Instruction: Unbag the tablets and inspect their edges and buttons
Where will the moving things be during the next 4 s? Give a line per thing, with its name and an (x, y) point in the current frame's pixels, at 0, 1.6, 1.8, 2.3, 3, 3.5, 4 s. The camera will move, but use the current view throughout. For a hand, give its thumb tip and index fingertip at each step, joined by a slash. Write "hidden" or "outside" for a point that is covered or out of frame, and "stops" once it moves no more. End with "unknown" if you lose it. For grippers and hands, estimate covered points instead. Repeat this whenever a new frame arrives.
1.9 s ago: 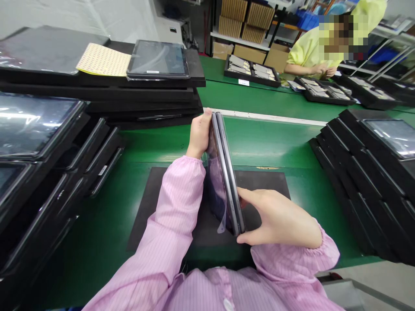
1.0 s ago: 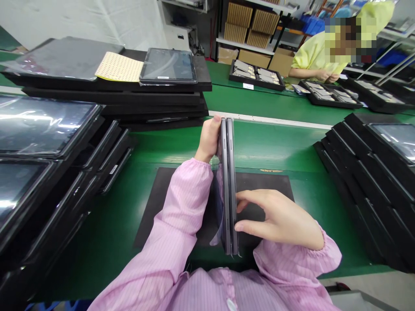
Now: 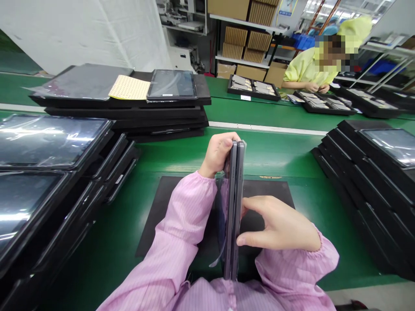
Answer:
grey tablet in clear wrap: (239, 207) (244, 173) (243, 193) (241, 199) (256, 206) (263, 202) (239, 209)
grey tablet in clear wrap: (230, 207) (234, 175) (233, 193) (232, 199) (245, 205) (250, 201) (232, 212)
left hand: (231, 136)/(235, 154) (210, 116)/(220, 141) (218, 123)/(227, 148) (228, 130)/(235, 155) (246, 141)/(244, 161) (234, 143)/(251, 158) (206, 133)/(219, 150)
right hand: (231, 241)/(238, 227) (234, 201)/(243, 170) (227, 227)/(232, 175) (228, 263)/(232, 180) (250, 227)/(241, 181) (248, 217)/(242, 176) (241, 258)/(242, 215)

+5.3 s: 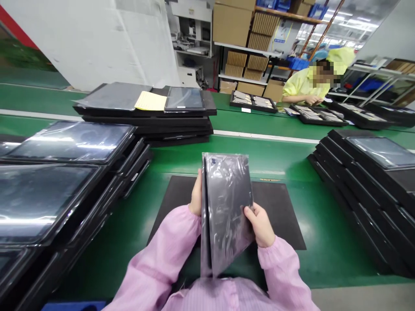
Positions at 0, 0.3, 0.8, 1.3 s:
grey tablet in clear wrap: (228, 210) (229, 197) (228, 189) (230, 192)
grey tablet in clear wrap: (217, 233) (214, 239) (206, 214) (200, 194)
right hand: (242, 202)/(237, 204) (250, 194)/(249, 193) (210, 213)/(207, 222) (202, 275)/(213, 283)

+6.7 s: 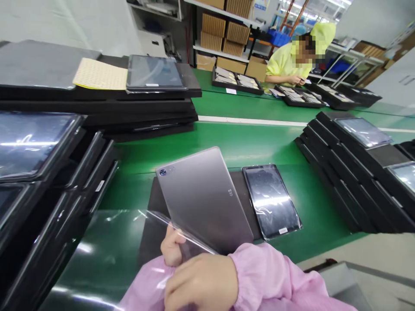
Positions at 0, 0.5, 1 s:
grey tablet in clear wrap: (204, 203) (216, 201) (230, 198)
right hand: outside (244, 186)/(243, 187) (243, 199)/(235, 189)

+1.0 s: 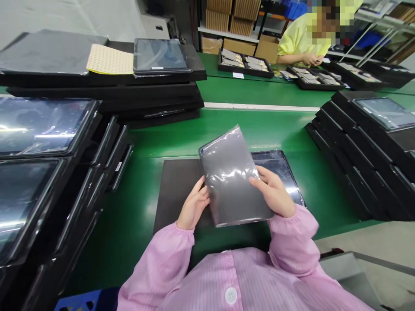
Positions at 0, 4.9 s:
left hand: (203, 197)/(205, 176) outside
right hand: (246, 179)/(239, 171) (183, 206)/(183, 183)

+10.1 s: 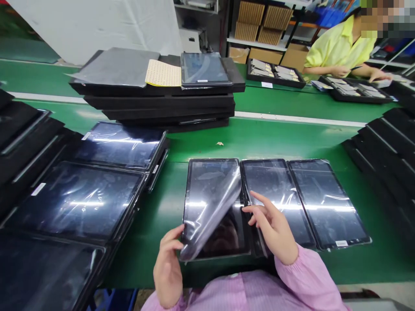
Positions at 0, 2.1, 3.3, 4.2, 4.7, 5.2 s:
clear plastic wrap with label: (211, 203) (189, 286) (180, 290) (202, 202) stops
clear plastic wrap with label: (274, 204) (274, 204) (274, 204) (273, 199) (279, 195) (277, 202)
left hand: (169, 251)/(179, 248) (193, 242)/(186, 222) (198, 245)/(189, 216) (275, 254)/(276, 236) (269, 229)/(265, 234) (248, 228)/(242, 200)
right hand: (253, 207)/(247, 194) outside (225, 296)/(197, 297) (324, 226)/(311, 210) (336, 227)/(324, 215) (299, 225)/(288, 202)

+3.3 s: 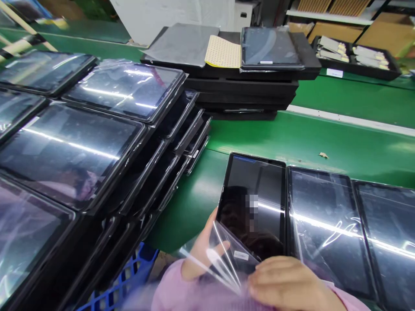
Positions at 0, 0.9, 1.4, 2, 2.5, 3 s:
clear plastic wrap with label: (211, 276) (235, 196) stops
clear plastic wrap with label: (324, 229) (322, 221) (338, 221) (333, 229) (273, 236) (296, 216)
left hand: (227, 238)/(219, 205) (314, 284)/(318, 264) (317, 257)/(307, 257) (284, 242)/(284, 210) (276, 239)/(283, 207) (280, 241)/(289, 214)
right hand: outside/(239, 305) (395, 279)/(378, 252) outside/(399, 265) (361, 267)/(350, 233) outside outside/(356, 288)

